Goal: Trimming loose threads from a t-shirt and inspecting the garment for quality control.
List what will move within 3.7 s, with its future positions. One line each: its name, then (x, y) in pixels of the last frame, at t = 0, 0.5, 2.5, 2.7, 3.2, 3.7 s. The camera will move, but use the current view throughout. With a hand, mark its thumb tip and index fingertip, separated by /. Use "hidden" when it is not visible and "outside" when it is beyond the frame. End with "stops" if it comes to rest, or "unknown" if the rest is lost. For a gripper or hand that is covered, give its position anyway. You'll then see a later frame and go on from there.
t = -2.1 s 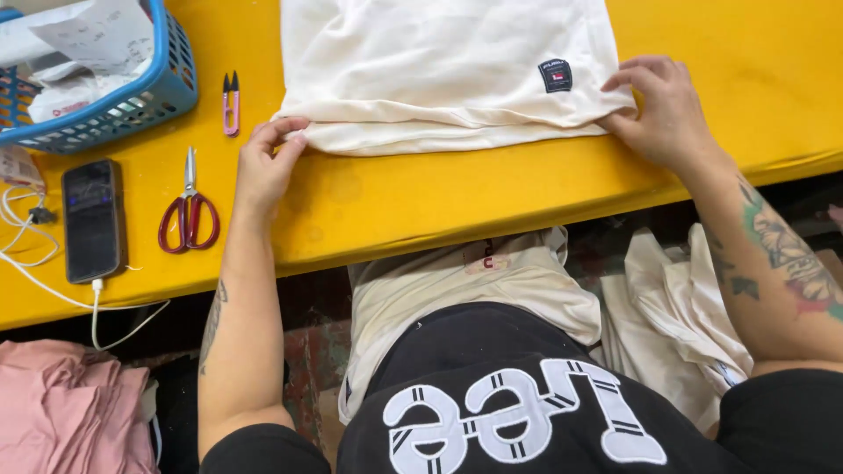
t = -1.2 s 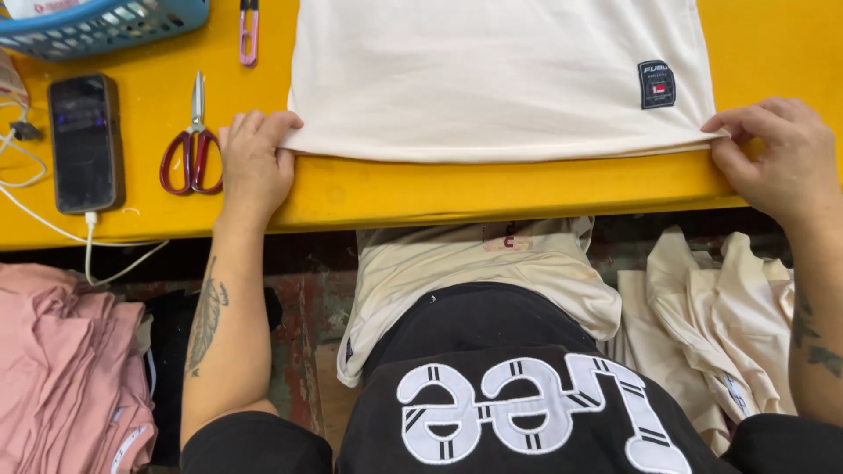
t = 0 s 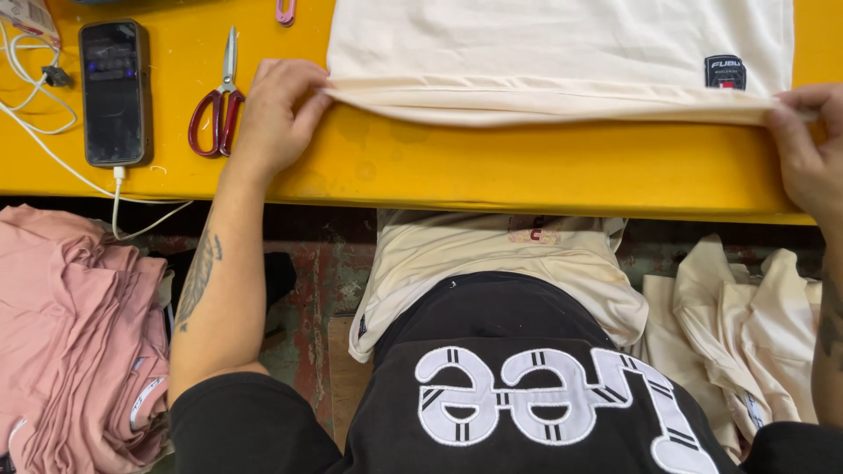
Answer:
cream t-shirt: (560, 58) (560, 39) (568, 45) (559, 52) (563, 52) (561, 105)
left hand: (327, 94)/(325, 87) (330, 64)/(325, 58) (257, 24)/(283, 43) (357, 75)/(349, 34) (337, 79)/(338, 75) (367, 154)/(375, 145)
right hand: (770, 108)/(783, 98) (782, 98)/(839, 43) (826, 106)/outside (837, 107)/outside (817, 115)/(838, 114) (762, 172)/(783, 167)

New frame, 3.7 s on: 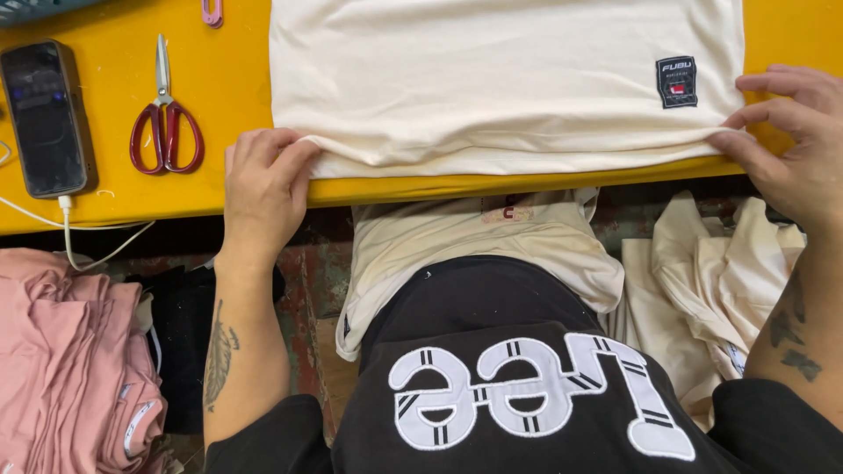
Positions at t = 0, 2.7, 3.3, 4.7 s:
cream t-shirt: (507, 82) (502, 49) (502, 49) (521, 9)
red-handled scissors: (165, 116) (165, 116) (351, 109) (299, 41)
left hand: (310, 156)/(316, 146) (192, 135)/(161, 130) (357, 122)/(349, 111) (315, 67)/(294, 47)

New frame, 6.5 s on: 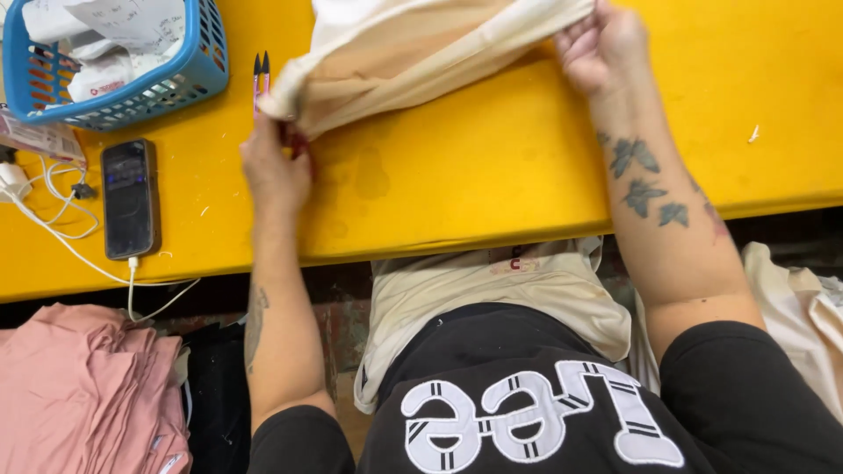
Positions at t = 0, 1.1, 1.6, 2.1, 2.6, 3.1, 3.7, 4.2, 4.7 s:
cream t-shirt: (421, 50) (381, 59) (371, 61) (375, 62) (369, 91) (382, 105) (395, 117) (392, 94) (393, 97)
red-handled scissors: (291, 129) (377, 105) (385, 101) (268, 125) (315, 192) (301, 182) (311, 107) stops
left hand: (298, 142)/(289, 126) (348, 137)/(357, 108) (360, 133)/(363, 108) (281, 145)/(267, 142) (353, 188)/(331, 181) (300, 164)/(310, 168) (418, 52)/(398, 61) (420, 93)/(427, 74) (386, 62)/(378, 43)
right hand: (582, 8)/outside (439, 60)/(433, 51) (434, 62)/(427, 55) (436, 56)/(428, 56) (386, 214)/(397, 210) unknown

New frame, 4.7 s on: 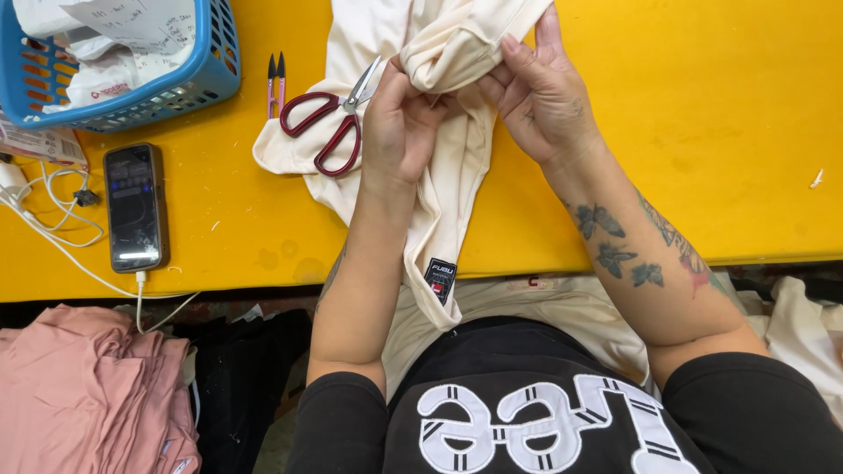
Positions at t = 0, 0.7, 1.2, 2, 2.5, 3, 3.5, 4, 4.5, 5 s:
cream t-shirt: (428, 118) (407, 140) (426, 136) (427, 133) (427, 133) (425, 134) (416, 139) (420, 142) (429, 141) (418, 140)
red-handled scissors: (337, 116) (323, 115) (387, 120) (389, 121) (386, 125) (372, 118) (373, 121) (364, 118) (392, 138) (394, 153)
left hand: (421, 79)/(414, 59) (320, 139)/(304, 123) (390, 143)/(362, 112) (382, 150)/(369, 119) (376, 149)/(362, 117) (373, 142)/(359, 123) (355, 131)/(349, 117) (381, 134)/(371, 137) (388, 163)/(382, 147) (393, 194)/(373, 149)
right hand: (501, 43)/outside (451, 95)/(461, 39) (471, 72)/(470, 18) (466, 74)/(466, 23) (470, 70)/(474, 7) (480, 61)/(475, 16) (437, 105)/(452, 38) (427, 120)/(425, 69) (466, 80)/(458, 64) (443, 98)/(434, 66)

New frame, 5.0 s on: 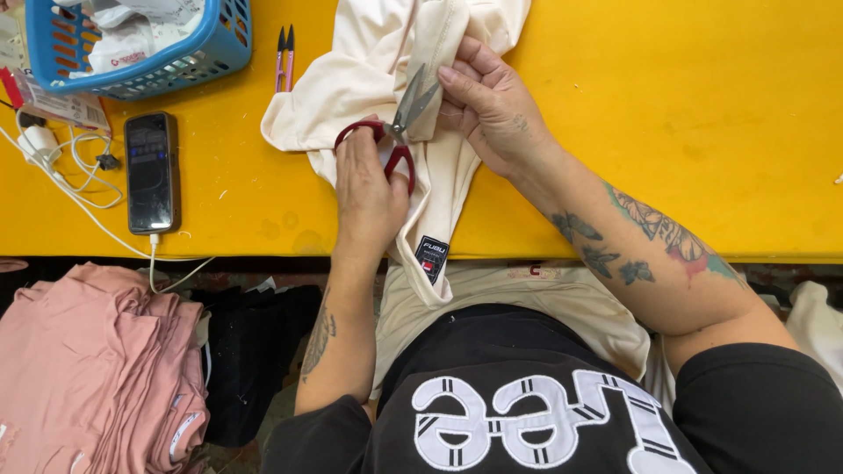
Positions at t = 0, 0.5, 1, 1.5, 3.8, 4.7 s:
cream t-shirt: (415, 118) (417, 120) (417, 121) (417, 121) (534, 62) (537, 92)
red-handled scissors: (394, 132) (399, 123) (400, 120) (400, 122) (326, 107) (313, 115)
left hand: (392, 173)/(373, 127) (398, 162)/(387, 121) (398, 160)/(384, 109) (395, 159)/(387, 119) (312, 131)/(299, 122) (323, 98)/(321, 97)
right hand: (440, 75)/(434, 42) (438, 80)/(430, 58) (434, 81)/(427, 59) (441, 73)/(428, 51) outside (508, 34)/(512, 26)

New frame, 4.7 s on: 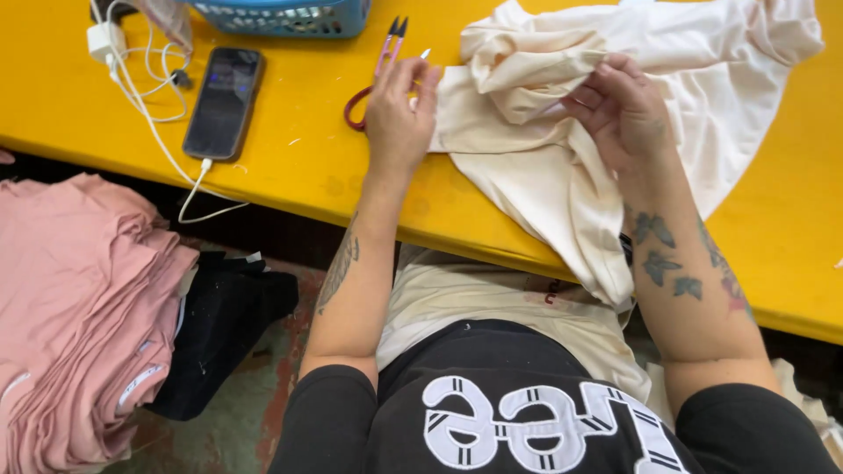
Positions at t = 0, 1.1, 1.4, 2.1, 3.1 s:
cream t-shirt: (606, 125) (636, 128) (627, 136) (636, 122) (625, 128)
red-handled scissors: (375, 100) (375, 100) (375, 100) (389, 94) (354, 91)
left hand: (437, 71)/(428, 73) (497, 109)/(499, 106) (473, 138)/(475, 132) (415, 123)/(399, 108) (421, 95)/(405, 70)
right hand: (597, 72)/(602, 66) (564, 79)/(556, 76) (560, 81)/(558, 88) (546, 86)/(559, 78) (543, 116)/(542, 109)

